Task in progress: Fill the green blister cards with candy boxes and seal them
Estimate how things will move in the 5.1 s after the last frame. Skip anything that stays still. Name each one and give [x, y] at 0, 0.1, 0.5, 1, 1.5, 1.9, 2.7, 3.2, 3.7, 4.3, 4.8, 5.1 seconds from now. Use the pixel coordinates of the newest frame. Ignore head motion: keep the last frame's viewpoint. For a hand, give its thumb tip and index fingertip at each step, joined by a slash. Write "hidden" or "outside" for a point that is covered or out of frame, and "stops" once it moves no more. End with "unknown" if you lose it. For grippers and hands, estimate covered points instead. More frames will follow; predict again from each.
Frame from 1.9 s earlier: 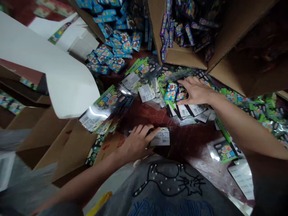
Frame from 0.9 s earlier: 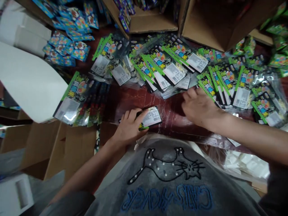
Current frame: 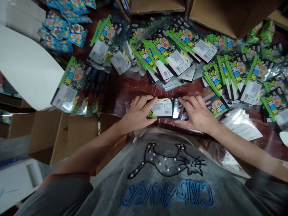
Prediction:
green blister card: [152, 109] [154, 111] [156, 111] [161, 108] [162, 108] [162, 108] [162, 108] [162, 108] [162, 108] [159, 108] stops
red candy box: hidden hidden hidden hidden hidden hidden [230, 13] [216, 84] [193, 108] [190, 115] stops
green candy box: hidden hidden hidden hidden hidden hidden [268, 65] [226, 73] [206, 115] [201, 117] [200, 119] [201, 121]
left hand: [154, 117]/[158, 99] [155, 119]/[160, 101] [156, 120]/[163, 102] [160, 119]/[166, 101] [219, 28]/[234, 11] outside [221, 17]/[228, 2] [203, 92]/[212, 92] [191, 122]/[196, 106] [185, 121]/[198, 99] [187, 123]/[199, 100] [185, 123]/[199, 102]
right hand: [173, 121]/[176, 99] [172, 123]/[174, 102] [184, 125]/[183, 103] [176, 124]/[177, 98] [261, 41]/[287, 18] [232, 44]/[251, 23] [259, 66]/[259, 62] [217, 78]/[226, 64] [216, 117]/[207, 111] [194, 126]/[201, 100] [199, 131]/[203, 127] [195, 129]/[200, 120]

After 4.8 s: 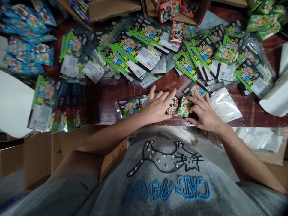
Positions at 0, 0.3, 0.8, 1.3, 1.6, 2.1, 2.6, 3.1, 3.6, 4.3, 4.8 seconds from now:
green blister card: [139, 107] [140, 107] [142, 103] [143, 111] [145, 108] [152, 106] [175, 111] [177, 100] [187, 113] [202, 118] [209, 117]
red candy box: [172, 106] [173, 108] [177, 101] [167, 113] [166, 108] hidden hidden hidden hidden hidden hidden
green candy box: [184, 107] [185, 109] [187, 105] [177, 113] [173, 108] [173, 101] hidden hidden hidden hidden hidden
left hand: [172, 114]/[177, 89] [171, 115]/[177, 91] [150, 116]/[150, 92] [146, 121]/[153, 102] [152, 118]/[155, 98] [159, 117]/[158, 93] [175, 96]/[171, 80] [176, 82]/[172, 85] [194, 92]/[187, 90] [215, 106]/[212, 106] [210, 105]/[212, 103]
right hand: [185, 119]/[189, 114] [181, 118]/[184, 108] [175, 112]/[180, 91] [170, 123]/[166, 104] [168, 122]/[167, 95] [172, 116]/[172, 93] [191, 92]/[184, 89] [189, 90]/[185, 85] [204, 95]/[199, 96] [229, 100]/[224, 97] [241, 108]/[232, 101]

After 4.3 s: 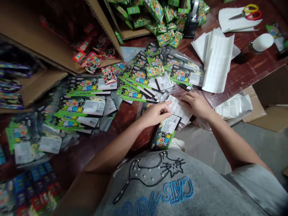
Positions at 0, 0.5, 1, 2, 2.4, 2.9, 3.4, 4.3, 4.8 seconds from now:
green blister card: [165, 132] [164, 133] [156, 136] [128, 141] [130, 143] [137, 140] [139, 142] [70, 166] outside
left hand: [171, 114]/[170, 115] [165, 118]/[165, 115] [156, 122]/[156, 119] [123, 134]/[114, 123] [121, 131]/[119, 126] [129, 125]/[130, 125] [135, 131]/[135, 131] outside [28, 210]/outside
right hand: [180, 103]/[178, 100] [177, 117]/[174, 110] [161, 121]/[156, 97] [131, 125]/[131, 106] [136, 128]/[134, 102] [136, 124]/[138, 97] [146, 126]/[138, 116] [67, 137]/[64, 135] outside

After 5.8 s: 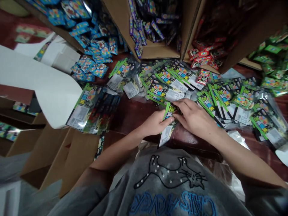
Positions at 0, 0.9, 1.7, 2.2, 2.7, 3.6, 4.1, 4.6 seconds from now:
green blister card: [168, 123] [176, 124] [163, 116] stops
red candy box: hidden hidden [202, 69] [198, 84] [199, 117] [202, 122] stops
blue candy box: hidden hidden hidden hidden [150, 70] [187, 129] stops
purple candy box: hidden hidden hidden hidden hidden hidden [154, 47] [201, 116]
left hand: [173, 118]/[171, 119] [175, 121]/[171, 119] [125, 46]/[105, 28] [119, 38]/[108, 28] [157, 79]/[154, 62] [162, 62]/[156, 57] [158, 52]/[160, 47] [204, 129]/[199, 127]
right hand: [175, 115]/[172, 105] [181, 118]/[183, 118] [195, 68]/[212, 52] [191, 84]/[204, 63] [198, 124]/[204, 103] [205, 106]/[218, 97] [248, 99]/[260, 82] unknown

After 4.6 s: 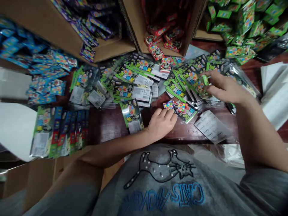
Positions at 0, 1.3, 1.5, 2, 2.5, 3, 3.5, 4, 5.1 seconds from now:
green blister card: [132, 117] [132, 117] [132, 117] [132, 117] [132, 117] [127, 136] [127, 138] [130, 136] [136, 129]
red candy box: [181, 108] [181, 108] [181, 108] [187, 116] [170, 117] [170, 117] [170, 117] [170, 117] [162, 128]
blue candy box: [166, 121] [166, 121] [166, 121] [161, 124] [154, 128] [151, 125] [149, 128] [148, 131] hidden
purple candy box: [169, 107] [171, 114] [173, 114] [179, 120] [162, 121] [162, 125] [159, 129] [155, 132] hidden
green candy box: hidden [199, 89] [198, 90] [208, 108] [183, 119] [178, 120] [178, 120] [178, 120] [172, 128]
left hand: [176, 119]/[171, 118] [173, 102]/[170, 109] [172, 104]/[170, 102] [184, 126]/[189, 109] [157, 141]/[157, 112] [130, 141]/[138, 126] [135, 144]/[128, 127] [138, 143]/[133, 125] [142, 138]/[141, 118]

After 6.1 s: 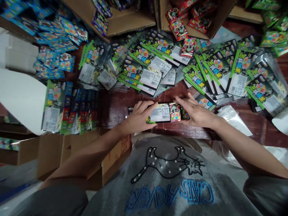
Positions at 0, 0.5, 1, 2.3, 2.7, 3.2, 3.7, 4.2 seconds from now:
green blister card: [150, 113] [150, 112] [152, 114] [181, 115] [184, 112] [193, 117] [210, 133] [210, 132]
left hand: [154, 122]/[159, 103] [155, 120]/[157, 100] [156, 123]/[160, 104] [175, 96]/[175, 95] [180, 94]/[180, 90] [193, 98]/[191, 98] [221, 119]/[221, 120] [222, 115]/[220, 115]
right hand: [178, 122]/[175, 96] [178, 119]/[178, 96] [189, 122]/[185, 101] [195, 104]/[199, 95] [196, 101]/[195, 93] [205, 101]/[202, 103] [233, 110]/[230, 104] [255, 116]/[253, 109]

